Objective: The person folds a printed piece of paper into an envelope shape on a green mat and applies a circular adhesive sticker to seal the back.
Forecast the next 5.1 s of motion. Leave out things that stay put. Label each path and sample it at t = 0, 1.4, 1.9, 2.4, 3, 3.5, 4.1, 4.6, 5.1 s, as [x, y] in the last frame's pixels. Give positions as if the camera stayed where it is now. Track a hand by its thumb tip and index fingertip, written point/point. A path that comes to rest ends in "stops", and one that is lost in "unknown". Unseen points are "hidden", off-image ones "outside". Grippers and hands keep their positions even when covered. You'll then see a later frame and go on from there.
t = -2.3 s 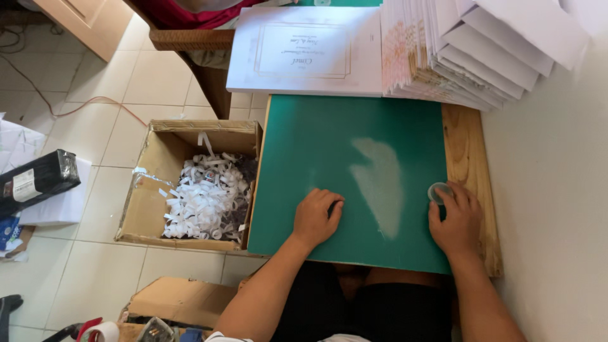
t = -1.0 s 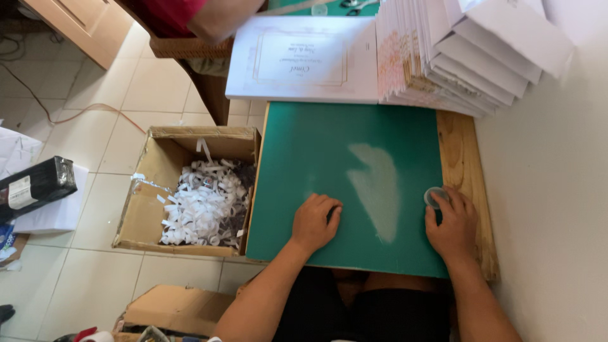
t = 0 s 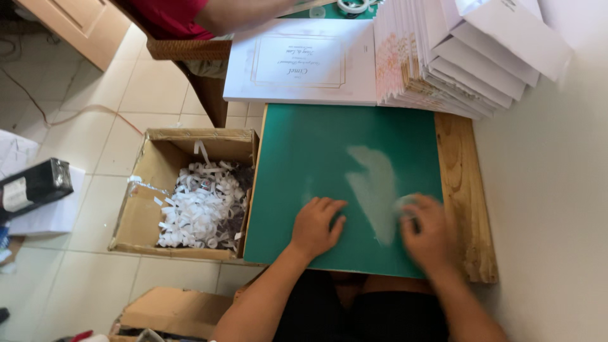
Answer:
small translucent round plastic cap: [407, 206] [353, 228] [363, 224] [356, 220] [355, 224] [354, 226] [356, 227] [359, 234] [356, 228]
left hand: [342, 216]/[344, 206] [357, 241]/[356, 215] [359, 239]/[359, 216] [356, 237]/[354, 219] [356, 236]/[356, 210] [359, 238]/[356, 210] [358, 239]/[354, 211] [365, 253]/[355, 231] [361, 245]/[349, 231]
right hand: [405, 217]/[406, 208] [365, 243]/[362, 220] [366, 243]/[361, 227] [372, 242]/[383, 212] [366, 242]/[362, 217] [367, 244]/[365, 218] [368, 242]/[361, 221] [365, 247]/[360, 226] [365, 244]/[359, 227]

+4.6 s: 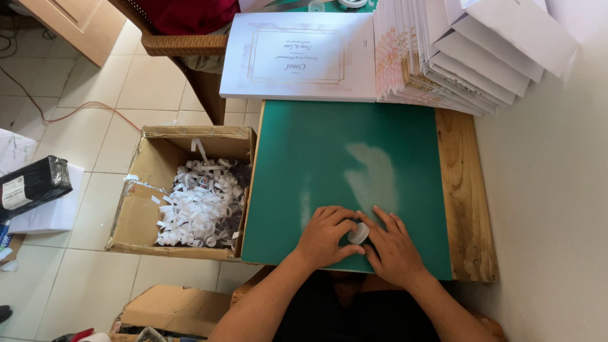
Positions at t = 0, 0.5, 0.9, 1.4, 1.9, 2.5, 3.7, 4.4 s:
left hand: [364, 251]/[354, 230] [360, 244]/[348, 230] [359, 240]/[351, 216] [362, 244]/[357, 213] [361, 242]/[356, 211] [360, 244]/[357, 218] stops
right hand: [365, 246]/[359, 225] [365, 243]/[358, 226] [365, 246]/[358, 233] [364, 249]/[360, 240] [369, 244]/[360, 226] [372, 239]/[364, 225] [370, 244]/[359, 224] [370, 248]/[360, 230]

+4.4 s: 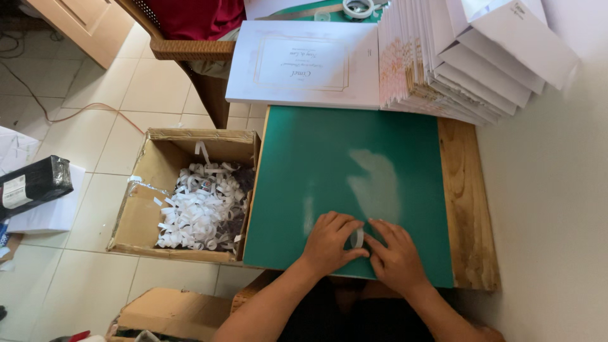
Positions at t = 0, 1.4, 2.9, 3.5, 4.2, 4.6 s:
left hand: [368, 254]/[361, 221] [366, 251]/[360, 219] [368, 256]/[362, 224] [369, 259]/[362, 225] [360, 243]/[359, 220] [367, 253]/[361, 219]
right hand: [373, 252]/[363, 232] [375, 248]/[363, 233] [381, 248]/[370, 235] [386, 242]/[377, 231] [378, 247]/[365, 230] [375, 253]/[364, 243]

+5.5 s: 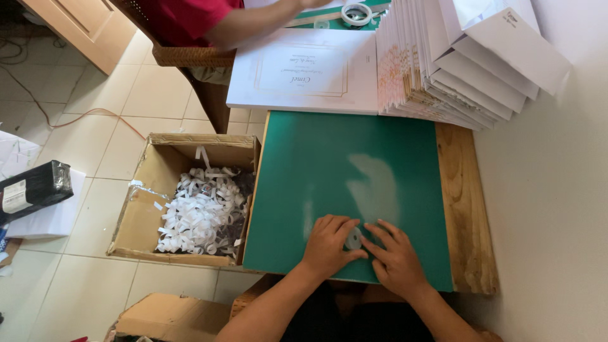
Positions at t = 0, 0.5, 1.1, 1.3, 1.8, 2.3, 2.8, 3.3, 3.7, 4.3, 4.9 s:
left hand: [366, 258]/[358, 223] [368, 261]/[361, 227] [370, 259]/[363, 227] [372, 260]/[367, 229] [369, 264]/[363, 227] [363, 257]/[358, 223] [362, 256]/[358, 228] [364, 257]/[360, 226] [367, 261]/[364, 229] [368, 267]/[364, 233] [369, 269]/[367, 234]
right hand: [376, 254]/[363, 238] [379, 253]/[367, 240] [375, 253]/[365, 240] [381, 246]/[372, 234] [379, 251]/[369, 240] [374, 260]/[361, 245] [379, 253]/[370, 243] [372, 258]/[364, 250] [380, 251]/[371, 244] [384, 253]/[374, 243] [385, 249]/[376, 238]

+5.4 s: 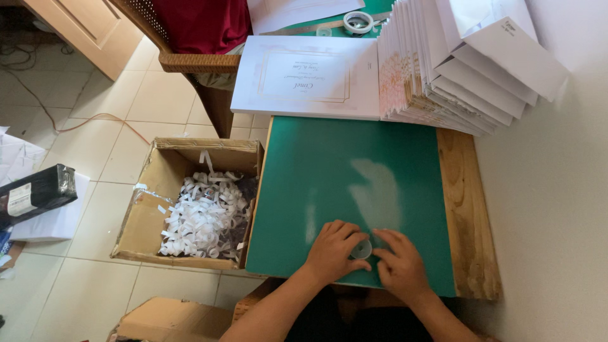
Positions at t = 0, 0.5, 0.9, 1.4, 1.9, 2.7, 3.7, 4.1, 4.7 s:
left hand: [369, 269]/[367, 235] [367, 262]/[365, 229] [370, 270]/[369, 234] [368, 265]/[361, 234] [363, 258]/[359, 230] [368, 264]/[364, 229] [370, 271]/[367, 238] [371, 267]/[366, 233] [368, 266]/[364, 236]
right hand: [379, 262]/[371, 251] [381, 258]/[368, 247] [387, 252]/[377, 239] [383, 256]/[374, 247] [381, 259]/[366, 246] [379, 261]/[366, 247] [387, 254]/[378, 246] [371, 262]/[365, 252] [384, 259]/[371, 247]

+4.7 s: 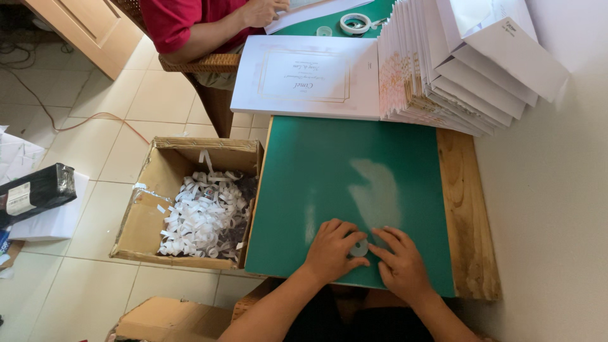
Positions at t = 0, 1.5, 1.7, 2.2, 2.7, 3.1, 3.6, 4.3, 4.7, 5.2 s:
small translucent round plastic cap: [358, 247] [358, 248] [353, 249] [345, 247] [350, 245] [356, 248] stops
left hand: [368, 266]/[364, 236] [368, 267]/[365, 234] [367, 263]/[363, 227] [347, 261]/[348, 229] [354, 259]/[354, 226] [365, 266]/[361, 233] [365, 265]/[360, 228] [367, 268]/[365, 233] [367, 269]/[366, 235] [368, 265]/[362, 228]
right hand: [383, 259]/[370, 247] [381, 258]/[371, 248] [373, 263]/[360, 250] [377, 263]/[360, 245] [377, 262]/[362, 246] [375, 266]/[363, 255] [373, 267]/[361, 253] [374, 263]/[364, 252] [385, 258]/[373, 245] [375, 263]/[362, 248]

